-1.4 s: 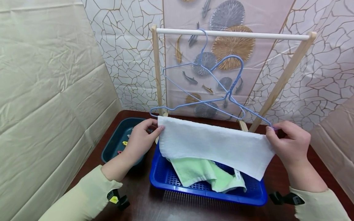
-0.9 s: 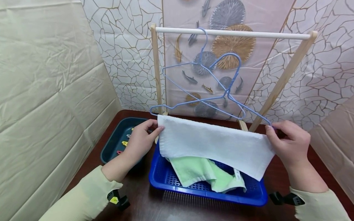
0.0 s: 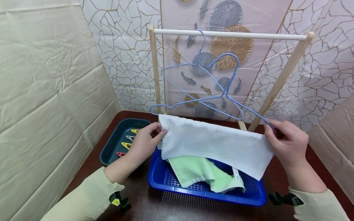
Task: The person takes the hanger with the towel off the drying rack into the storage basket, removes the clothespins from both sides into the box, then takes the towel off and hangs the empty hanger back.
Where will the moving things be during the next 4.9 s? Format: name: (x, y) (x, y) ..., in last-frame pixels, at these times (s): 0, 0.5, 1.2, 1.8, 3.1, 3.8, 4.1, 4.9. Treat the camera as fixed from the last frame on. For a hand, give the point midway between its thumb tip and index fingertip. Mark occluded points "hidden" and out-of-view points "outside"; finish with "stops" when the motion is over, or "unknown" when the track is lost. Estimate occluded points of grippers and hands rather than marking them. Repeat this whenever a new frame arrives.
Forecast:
left hand: (170, 131) (173, 136) (176, 144) (179, 151) (175, 144) (169, 127) (169, 124) (170, 131)

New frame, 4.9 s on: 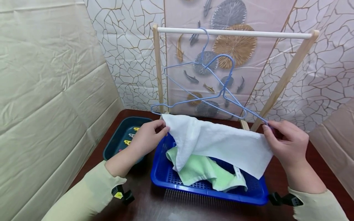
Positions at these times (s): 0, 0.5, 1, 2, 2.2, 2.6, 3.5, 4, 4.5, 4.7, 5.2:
left hand: (173, 129) (176, 135) (179, 139) (184, 145) (184, 146) (185, 152) (182, 157) (175, 141) (169, 125) (170, 123) (171, 123)

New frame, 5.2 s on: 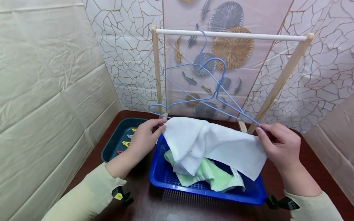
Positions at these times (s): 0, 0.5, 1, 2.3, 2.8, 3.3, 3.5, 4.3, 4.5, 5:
blue wire hanger: (215, 98) (215, 98) (214, 97) (220, 93) (220, 92) (216, 93) (216, 94) (217, 94) (218, 92) (218, 91)
left hand: (169, 124) (170, 127) (169, 130) (171, 139) (171, 135) (183, 125) (185, 124) (182, 127) (181, 129) (180, 133)

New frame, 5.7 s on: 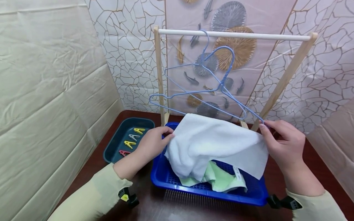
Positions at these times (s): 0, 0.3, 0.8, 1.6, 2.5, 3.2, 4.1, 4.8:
blue wire hanger: (220, 90) (219, 90) (218, 91) (216, 92) (219, 93) (222, 91) (235, 79) (277, 69)
white towel: (213, 144) (213, 144) (213, 144) (212, 145) (211, 147) (201, 162) stops
left hand: (178, 135) (178, 134) (181, 128) (186, 122) (180, 131) (180, 137) (175, 133) (165, 124)
right hand: (265, 123) (264, 123) (263, 124) (261, 124) (262, 125) (264, 126) (279, 116) unknown

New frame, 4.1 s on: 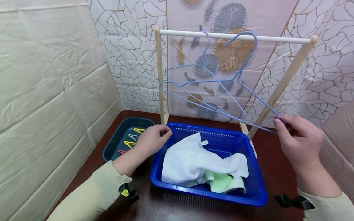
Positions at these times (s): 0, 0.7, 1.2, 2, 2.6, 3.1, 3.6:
blue wire hanger: (236, 80) (277, 71) (305, 64) (263, 63) (252, 63) (247, 69) (245, 70)
left hand: (175, 133) (165, 124) (161, 116) (163, 82) stops

